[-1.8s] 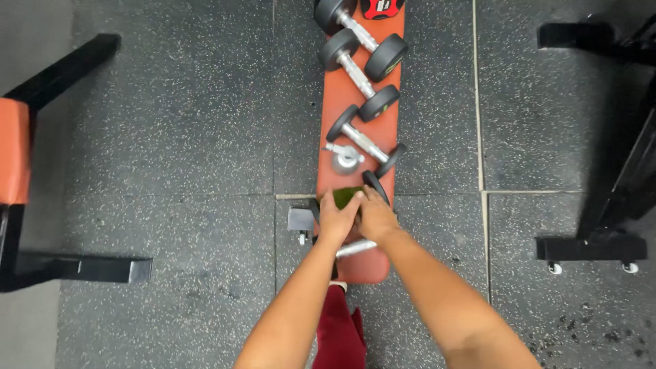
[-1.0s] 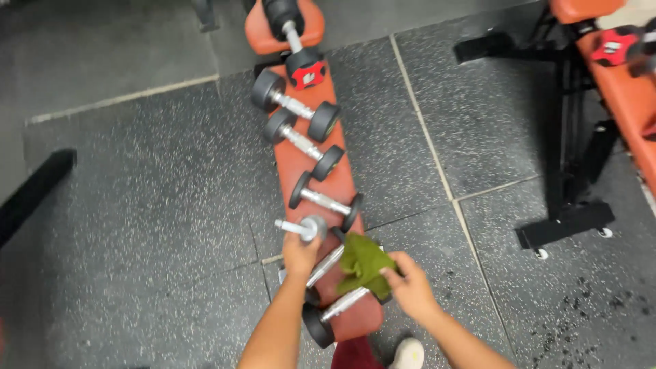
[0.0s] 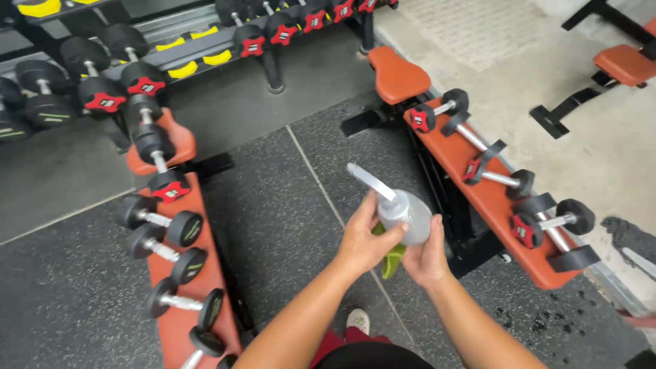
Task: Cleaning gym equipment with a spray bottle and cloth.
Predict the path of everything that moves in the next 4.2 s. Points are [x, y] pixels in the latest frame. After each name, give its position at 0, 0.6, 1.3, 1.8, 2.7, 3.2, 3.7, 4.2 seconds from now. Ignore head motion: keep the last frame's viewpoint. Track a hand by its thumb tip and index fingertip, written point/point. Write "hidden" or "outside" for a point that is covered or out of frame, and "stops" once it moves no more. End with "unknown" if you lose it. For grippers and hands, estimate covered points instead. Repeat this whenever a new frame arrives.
translucent spray bottle with grey trigger: [401, 213] [336, 167] [296, 21] [344, 1] outside outside outside outside
olive green cloth: [392, 254] [324, 210] [288, 71] [322, 20] outside outside outside [443, 4]
left hand: [405, 226]/[387, 187] [330, 130]/[314, 98] [287, 6]/outside outside outside outside outside outside
right hand: [441, 214]/[405, 205] [371, 168]/[340, 160] [333, 32]/[308, 30] outside outside outside outside outside/[448, 8]

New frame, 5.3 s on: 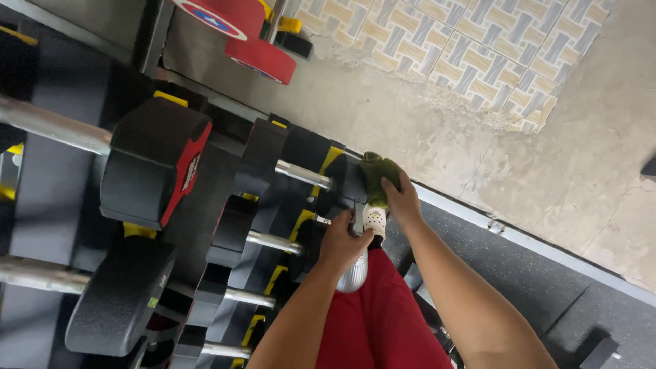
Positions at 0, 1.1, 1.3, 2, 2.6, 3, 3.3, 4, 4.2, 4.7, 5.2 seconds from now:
translucent spray bottle with grey trigger: [353, 258] [354, 264] [354, 266] [352, 270] [358, 282] [348, 287] [351, 292] [362, 286] [366, 281] [345, 275] [286, 271]
olive green cloth: [380, 177] [379, 182] [381, 182] [365, 173] [366, 172] [384, 219] [356, 194] [332, 179] [323, 166] [360, 157] [290, 183]
left hand: [372, 231]/[360, 217] [372, 233]/[363, 227] [373, 235]/[362, 228] [366, 239]/[356, 225] [373, 251]/[362, 234] [366, 254]/[356, 241] [365, 255]/[351, 239] [360, 251]/[344, 233] [366, 247]/[344, 230] [339, 239]/[323, 225] [283, 235]/[268, 220]
right hand: [384, 180]/[389, 164] [382, 186]/[390, 167] [384, 187]/[393, 165] [366, 182]/[366, 162] [375, 178]/[376, 159] [394, 228]/[394, 213] [365, 220]/[357, 201] [337, 204]/[337, 175] [327, 162]/[326, 156] [363, 155]/[368, 153] [308, 179]/[298, 177]

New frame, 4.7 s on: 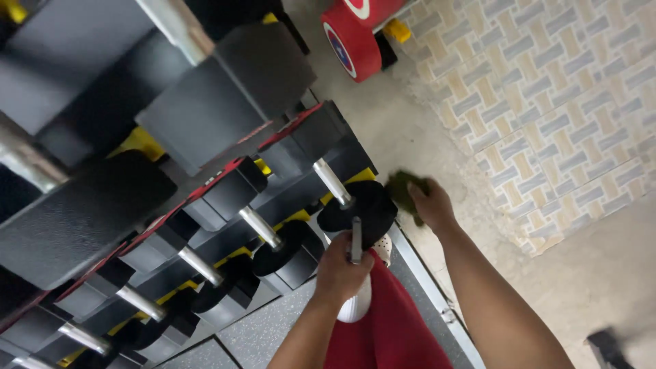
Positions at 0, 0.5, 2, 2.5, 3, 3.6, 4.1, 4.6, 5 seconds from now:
translucent spray bottle with grey trigger: [355, 287] [306, 254] [298, 260] [286, 258] [271, 255] [286, 240] [301, 230] [299, 224] [280, 230]
olive green cloth: [406, 192] [331, 178] hidden [308, 179] [308, 176] [313, 181] [355, 192] [339, 191] [303, 168]
left hand: [367, 254]/[356, 233] [322, 222]/[312, 201] [311, 222]/[304, 208] [291, 221]/[291, 217] [274, 220]/[270, 210] [294, 207]/[290, 199] [309, 195]/[302, 198] [308, 193]/[295, 190] [283, 197]/[278, 193]
right hand: [410, 192]/[414, 192] [349, 183]/[341, 176] [348, 175]/[342, 162] [320, 181]/[325, 166] [320, 167]/[322, 157] [319, 198]/[321, 191] [367, 206]/[369, 196] [348, 203]/[356, 186] [304, 172]/[305, 156]

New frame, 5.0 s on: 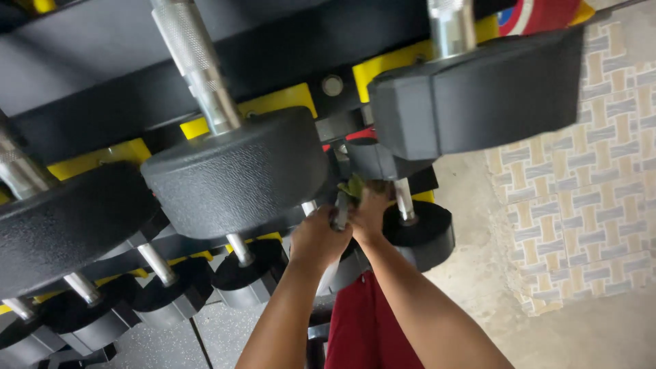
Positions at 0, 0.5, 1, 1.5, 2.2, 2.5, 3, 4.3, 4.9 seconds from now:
translucent spray bottle with grey trigger: [330, 258] [324, 270] [324, 283] [354, 284] [357, 278] [382, 272] [453, 237] [458, 201] [509, 232]
olive green cloth: [356, 189] [355, 184] [351, 211] [368, 210] [395, 210] [407, 209] [361, 111] [346, 95] [482, 125]
left hand: [345, 223]/[333, 213] [342, 234]/[330, 224] [345, 240]/[335, 224] [378, 243]/[362, 222] [380, 239]/[371, 214] [394, 218]/[373, 204] [436, 183]/[397, 180] [416, 164]/[393, 168] [465, 201]/[449, 205]
right hand: [354, 192]/[363, 176] [357, 189]/[368, 173] [368, 218]/[365, 203] [402, 141]/[417, 122] [421, 138]/[412, 138] [418, 187]/[416, 183] [406, 120]/[366, 117] [362, 112]/[353, 116] [492, 123]/[463, 119]

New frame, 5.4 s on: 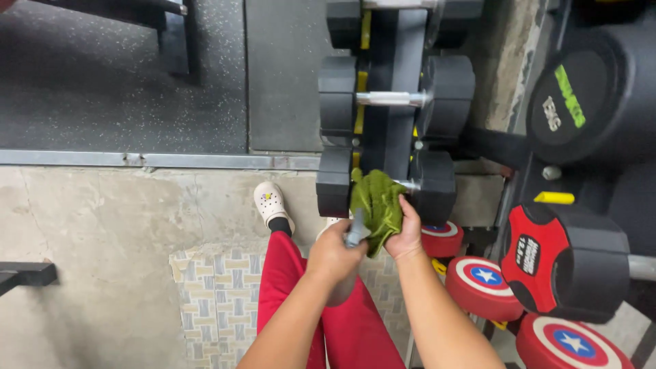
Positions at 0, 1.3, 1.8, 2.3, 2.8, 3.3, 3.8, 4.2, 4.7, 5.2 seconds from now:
translucent spray bottle with grey trigger: [345, 272] [318, 277] [309, 274] [307, 277] [304, 271] [296, 279] [299, 271] [294, 260] [290, 249] [294, 238]
olive green cloth: [377, 206] [376, 210] [341, 203] [342, 203] [351, 195] [355, 235] [362, 217] [352, 155] [345, 121] [347, 129]
left hand: [365, 243]/[354, 223] [334, 251]/[326, 244] [323, 246]/[316, 230] [321, 248]/[318, 232] [322, 243]/[318, 228] [319, 249]/[313, 230] [319, 238]/[315, 225] [311, 226]/[309, 217] [308, 220]/[302, 205] [308, 203]/[304, 193]
right hand: [401, 195]/[383, 189] [400, 214]/[398, 201] [331, 243]/[331, 215] [319, 191]/[332, 180] [342, 245]/[331, 224] [370, 236]/[369, 229] [378, 200]/[364, 198] [367, 159]/[375, 136] [320, 131]/[333, 111] [326, 156]/[327, 131]

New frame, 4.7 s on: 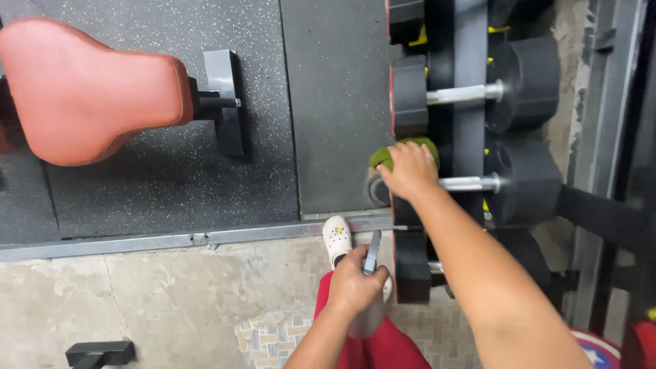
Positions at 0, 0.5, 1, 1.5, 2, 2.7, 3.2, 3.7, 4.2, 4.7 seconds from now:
translucent spray bottle with grey trigger: [367, 302] [370, 289] [437, 272] [464, 270] [482, 258] [479, 255] [508, 266] [504, 287] [491, 352] outside
olive green cloth: [404, 155] [411, 164] [454, 205] [463, 153] [475, 181] [536, 113] [541, 203] [536, 183] [596, 248] outside
left hand: [384, 269]/[372, 250] [382, 250]/[373, 237] [451, 228]/[436, 212] [480, 229]/[461, 216] [501, 218]/[484, 203] [497, 218]/[478, 199] [533, 226]/[511, 204] [534, 249]/[510, 226] [514, 340]/[526, 292] outside
right hand: [378, 167]/[390, 144] [390, 194]/[389, 168] [455, 229]/[446, 209] [461, 179]/[451, 152] [487, 198]/[483, 172] [498, 126]/[509, 118] [516, 225]/[526, 199] [535, 163]/[543, 165] outside outside

